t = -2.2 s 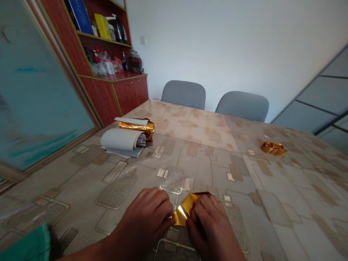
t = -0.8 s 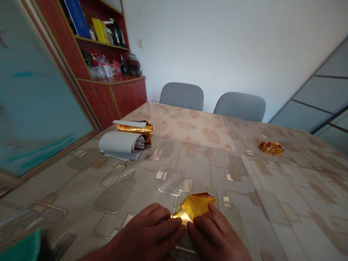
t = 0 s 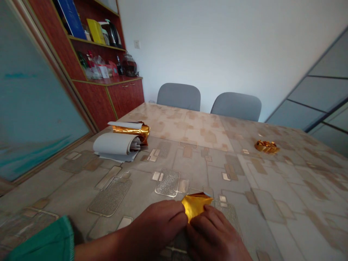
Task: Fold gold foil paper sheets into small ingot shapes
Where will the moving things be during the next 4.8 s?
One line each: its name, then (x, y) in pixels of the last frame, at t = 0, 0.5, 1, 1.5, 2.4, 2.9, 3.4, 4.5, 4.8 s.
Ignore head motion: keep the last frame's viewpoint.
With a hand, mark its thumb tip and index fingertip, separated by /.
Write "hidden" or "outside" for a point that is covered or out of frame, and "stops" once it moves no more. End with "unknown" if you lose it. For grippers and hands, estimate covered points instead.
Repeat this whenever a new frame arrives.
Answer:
gold foil paper sheet: (194, 207) (190, 215) (190, 214) (191, 212) (184, 217) (186, 225) (189, 210) (191, 223) (190, 223)
left hand: (185, 219)/(183, 231) (182, 215)/(195, 207) (182, 214)/(192, 206) (177, 217)/(190, 207) (183, 205)/(184, 216) (185, 210)/(186, 223) (180, 239)/(188, 199) (183, 223)/(183, 231) (179, 230)/(183, 234)
right hand: (193, 229)/(188, 236) (196, 218)/(192, 202) (192, 217)/(193, 203) (204, 200)/(205, 206) (202, 205)/(206, 212) (201, 211)/(197, 202) (208, 196)/(213, 206) (203, 231)/(197, 237) (199, 236)/(195, 242)

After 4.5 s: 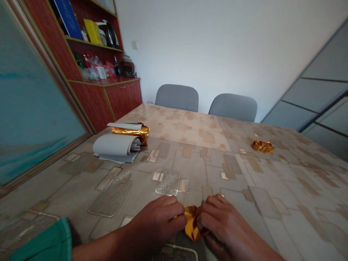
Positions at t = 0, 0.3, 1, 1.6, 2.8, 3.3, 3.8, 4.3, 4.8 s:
gold foil paper sheet: (191, 221) (191, 221) (186, 211) (182, 214) (188, 219) (187, 216) (189, 219) (188, 212) (190, 212)
left hand: (184, 221)/(184, 230) (179, 228)/(184, 233) (177, 208)/(183, 206) (179, 202)/(181, 205) (178, 229)/(184, 232) (171, 222)/(185, 228) (188, 230)/(179, 229) (181, 222)/(179, 221) (179, 248)/(192, 225)
right hand: (203, 229)/(198, 235) (199, 234)/(196, 240) (194, 221)/(189, 223) (191, 222)/(187, 222) (196, 236)/(189, 234) (194, 226)/(190, 228) (196, 229)/(197, 236) (196, 212)/(196, 221) (194, 213)/(195, 217)

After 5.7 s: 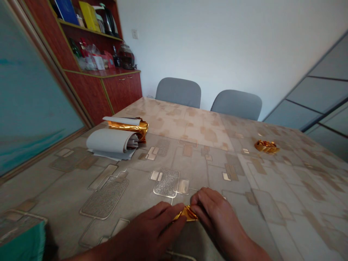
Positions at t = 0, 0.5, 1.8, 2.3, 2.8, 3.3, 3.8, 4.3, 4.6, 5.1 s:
left hand: (172, 254)/(191, 223) (179, 256)/(189, 227) outside/(191, 225) (154, 255)/(194, 227) outside/(196, 221) outside/(192, 223) outside/(193, 229) outside/(186, 229) (154, 251)/(185, 222) (183, 213)/(181, 210)
right hand: (191, 206)/(194, 212) (191, 206)/(193, 210) (191, 210)/(193, 216) (190, 215)/(193, 212) (192, 215)/(190, 216) (208, 213)/(202, 206) (201, 240)/(191, 227) (202, 240)/(188, 224) (198, 244)/(188, 226) (191, 211)/(189, 216)

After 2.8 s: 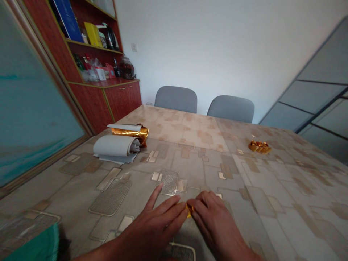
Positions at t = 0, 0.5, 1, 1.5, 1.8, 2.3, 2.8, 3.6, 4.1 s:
gold foil paper sheet: (189, 210) (192, 209) (190, 208) (185, 209) (186, 209) (183, 211) (183, 214) (190, 203) (192, 193)
left hand: (175, 259)/(194, 216) (171, 260)/(190, 218) (167, 256)/(191, 223) outside/(184, 221) (155, 245)/(183, 216) (182, 209)/(180, 207) (181, 215)/(180, 214) (182, 198)/(178, 207) (183, 191)/(180, 197)
right hand: (190, 212)/(188, 213) (204, 208)/(199, 203) (199, 234)/(189, 222) (200, 234)/(187, 220) (196, 238)/(187, 222) (190, 208)/(188, 212) (189, 207)/(189, 212) (208, 184)/(206, 192) (182, 214)/(175, 194)

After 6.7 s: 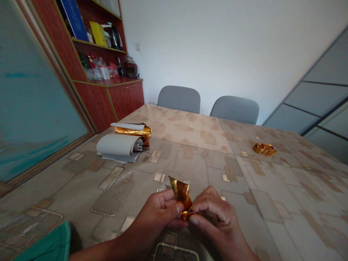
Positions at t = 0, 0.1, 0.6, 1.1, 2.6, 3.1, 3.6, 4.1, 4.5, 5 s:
left hand: (193, 204)/(194, 202) (192, 204)/(195, 203) (193, 206)/(195, 204) (192, 206)/(199, 207) (191, 200)/(193, 207) (187, 199)/(193, 201) (185, 199)/(187, 203) (184, 197)/(187, 201) (185, 194)/(187, 200) (186, 197)/(188, 203)
right hand: (191, 218)/(188, 220) (188, 228)/(180, 223) (188, 218)/(186, 223) (190, 209)/(197, 221) (191, 206)/(194, 215) (190, 207)/(195, 211) (193, 204)/(197, 208) (190, 204)/(192, 212) (195, 198)/(193, 209) (185, 210)/(185, 217)

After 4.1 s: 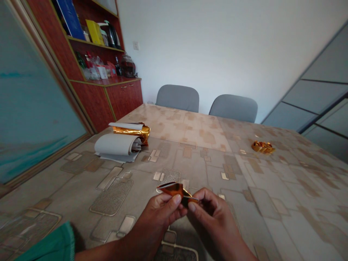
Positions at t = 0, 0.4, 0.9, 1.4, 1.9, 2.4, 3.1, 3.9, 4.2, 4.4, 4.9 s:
gold foil paper sheet: (180, 194) (180, 192) (181, 194) (183, 196) (191, 213) (190, 200) (185, 202) (185, 209) (184, 206) (185, 200) (187, 199)
left hand: (183, 195)/(186, 199) (183, 193)/(186, 198) (185, 195)/(187, 201) (188, 196)/(185, 186) (190, 207)/(185, 209) (189, 206)/(189, 210) (190, 197)/(182, 204) (190, 200)/(182, 206) (189, 199)/(179, 206) (190, 199)/(182, 206) (193, 205)/(188, 209)
right hand: (189, 202)/(191, 210) (193, 196)/(192, 207) (184, 209)/(184, 215) (198, 202)/(192, 212) (193, 207)/(187, 205) (192, 204)/(192, 213) (194, 222)/(181, 217) (194, 217)/(186, 215) (188, 216)/(183, 219) (188, 210)/(190, 219) (193, 204)/(198, 213)

